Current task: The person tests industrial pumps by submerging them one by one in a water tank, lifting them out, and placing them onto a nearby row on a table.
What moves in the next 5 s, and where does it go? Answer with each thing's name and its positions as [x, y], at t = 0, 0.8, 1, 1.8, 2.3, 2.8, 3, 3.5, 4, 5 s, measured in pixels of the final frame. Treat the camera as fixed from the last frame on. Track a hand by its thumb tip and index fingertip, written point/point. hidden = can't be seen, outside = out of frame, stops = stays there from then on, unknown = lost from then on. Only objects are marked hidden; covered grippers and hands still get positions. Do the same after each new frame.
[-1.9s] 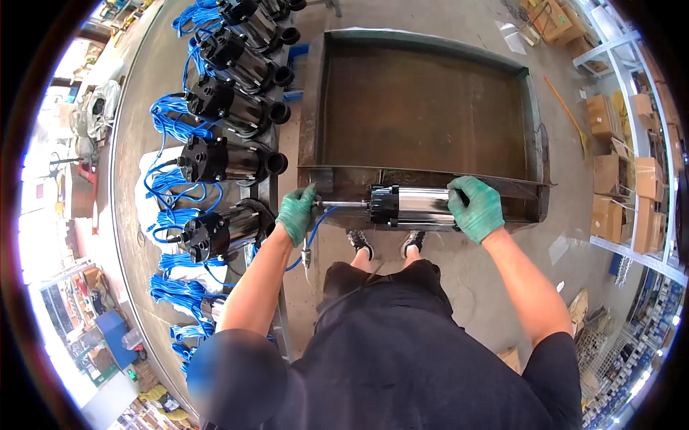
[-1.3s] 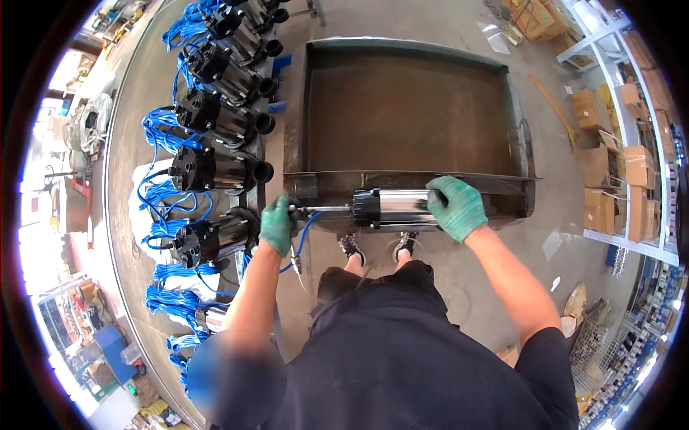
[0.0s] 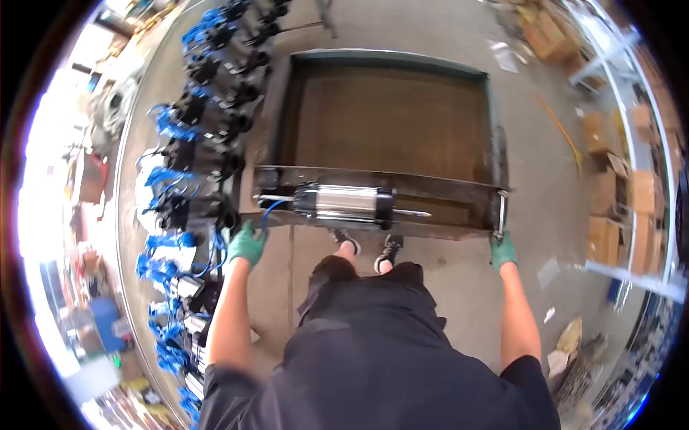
steel pump with black end caps: [344, 204] [358, 188] [388, 143] [353, 149] [349, 149] [351, 149] [350, 150] [351, 147] [351, 147] [359, 148]
left hand: [266, 232]/[250, 224] [274, 200]/[284, 182] [286, 172]/[292, 158] [290, 151]/[288, 149] [288, 149]/[284, 151] [287, 149]/[283, 151] [286, 149]/[282, 151] [286, 149]/[281, 153] [285, 149]/[281, 153] [352, 137]/[348, 133]
right hand: [491, 237]/[498, 238] [429, 169]/[427, 168] [439, 136]/[444, 131] [379, 145]/[383, 134] [388, 144]/[383, 142] [391, 144]/[384, 140] [404, 144]/[394, 139] [455, 159]/[455, 154] [453, 155]/[458, 158] [452, 152]/[456, 159]

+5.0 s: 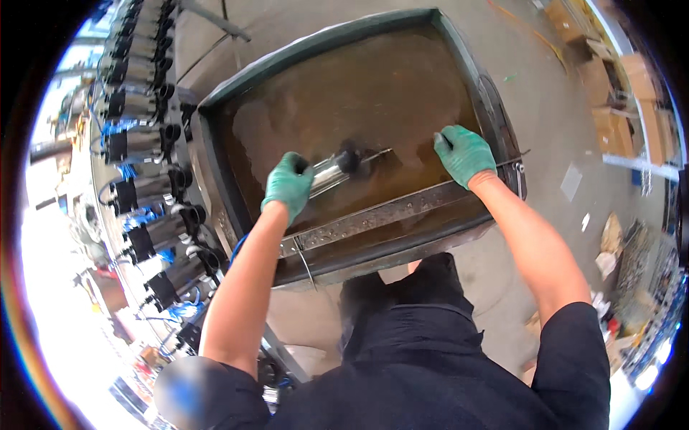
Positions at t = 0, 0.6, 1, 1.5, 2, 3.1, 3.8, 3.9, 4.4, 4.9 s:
steel pump with black end caps: [326, 174] [340, 168] [347, 172] [352, 178] [357, 174] [310, 282] [362, 210] [367, 203] [289, 372] hidden
bundled blue power cable with plug: [212, 363] [212, 363] [212, 363] [212, 363] [212, 363] [212, 363] [212, 363] [212, 363] [212, 363] [215, 345]
left hand: [312, 167]/[305, 162] [336, 150]/[335, 159] [339, 165]/[337, 166] [331, 178]/[324, 178] [338, 180]/[330, 177] [356, 258]/[340, 262] [352, 326]/[339, 307] [326, 348]/[320, 336] [329, 391]/[331, 386] [425, 388]/[428, 383]
right hand: [438, 136]/[445, 138] [435, 135]/[437, 137] [432, 135]/[436, 138] [433, 135]/[438, 140] [431, 137]/[435, 140] [405, 237]/[394, 223] [449, 203]/[443, 185] [454, 198]/[455, 179] [244, 363]/[239, 360] [225, 330]/[215, 321]

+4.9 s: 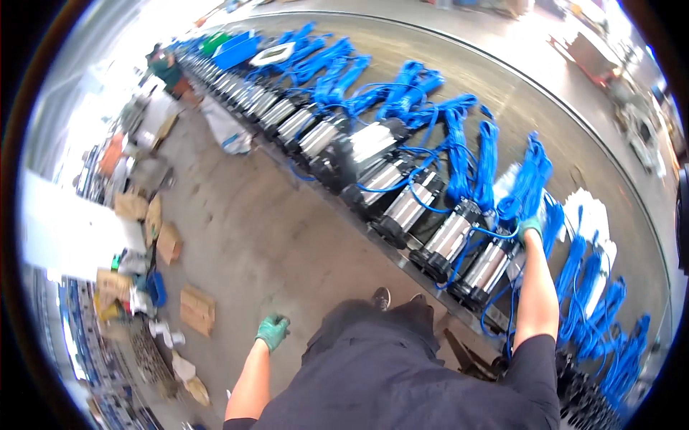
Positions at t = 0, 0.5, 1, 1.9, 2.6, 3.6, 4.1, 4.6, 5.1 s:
bundled blue power cable with plug: [525, 188] [556, 192] [474, 245] [446, 229] [472, 242] [455, 229] [454, 227] [471, 235] [463, 225]
black test socket with red wire: hidden hidden [265, 147] [260, 138] [407, 211] [351, 175] [298, 168] [348, 206] [364, 205]
left hand: [286, 321]/[287, 320] [287, 331]/[289, 332] [264, 153]/[256, 147] [248, 149]/[252, 155] [376, 202]/[388, 202] [338, 172]/[360, 166] [302, 170]/[310, 157] [351, 214]/[356, 199] [364, 212]/[370, 199]
right hand: [519, 218]/[531, 217] [554, 255]/[568, 228] [512, 287]/[517, 258] [471, 250]/[480, 231] [417, 235]/[416, 218] [454, 287]/[453, 288] [370, 229]/[367, 217] [389, 212]/[393, 203] [383, 215]/[388, 202]

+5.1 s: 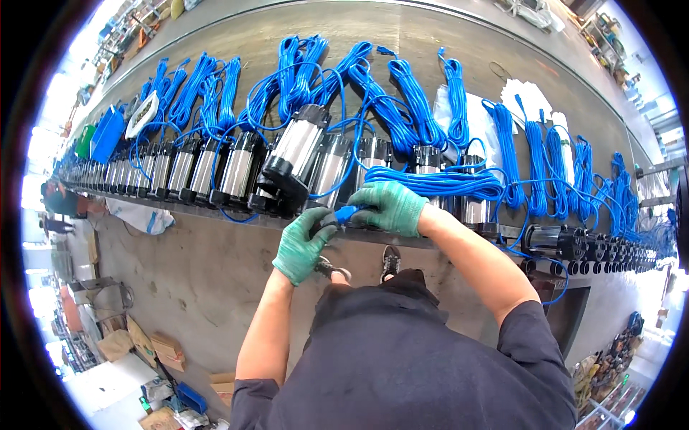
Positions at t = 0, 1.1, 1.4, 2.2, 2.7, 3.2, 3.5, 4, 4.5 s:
black test socket with red wire: [326, 223] [302, 198] [299, 201] [300, 198] [311, 192] [321, 200] [334, 197] stops
bundled blue power cable: [506, 150] [499, 141] [493, 136] [541, 128] stops
left hand: [331, 229]/[327, 213] [310, 190]/[310, 184] [305, 189]/[305, 185] [305, 191]/[304, 181] [322, 194]/[323, 172] [331, 201]/[327, 186] [341, 202]/[334, 190] stops
right hand: [354, 222]/[349, 205] [518, 159]/[520, 157] [497, 173]/[504, 174] [520, 177]/[520, 178] [469, 335]/[468, 335] [469, 388]/[472, 388] [531, 381]/[537, 379] [527, 373]/[525, 371] [528, 373]/[526, 371]

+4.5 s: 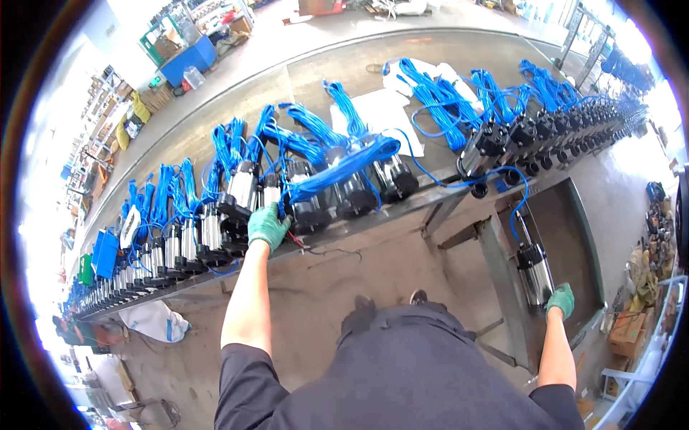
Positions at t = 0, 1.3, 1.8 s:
bundled blue power cable with plug: [344, 169] [339, 169] [330, 175]
left hand: [286, 218]/[275, 212] [299, 213]/[290, 210] [297, 214]/[285, 210]
right hand: [560, 289]/[558, 289] [558, 265]/[557, 266] [554, 250]/[553, 250]

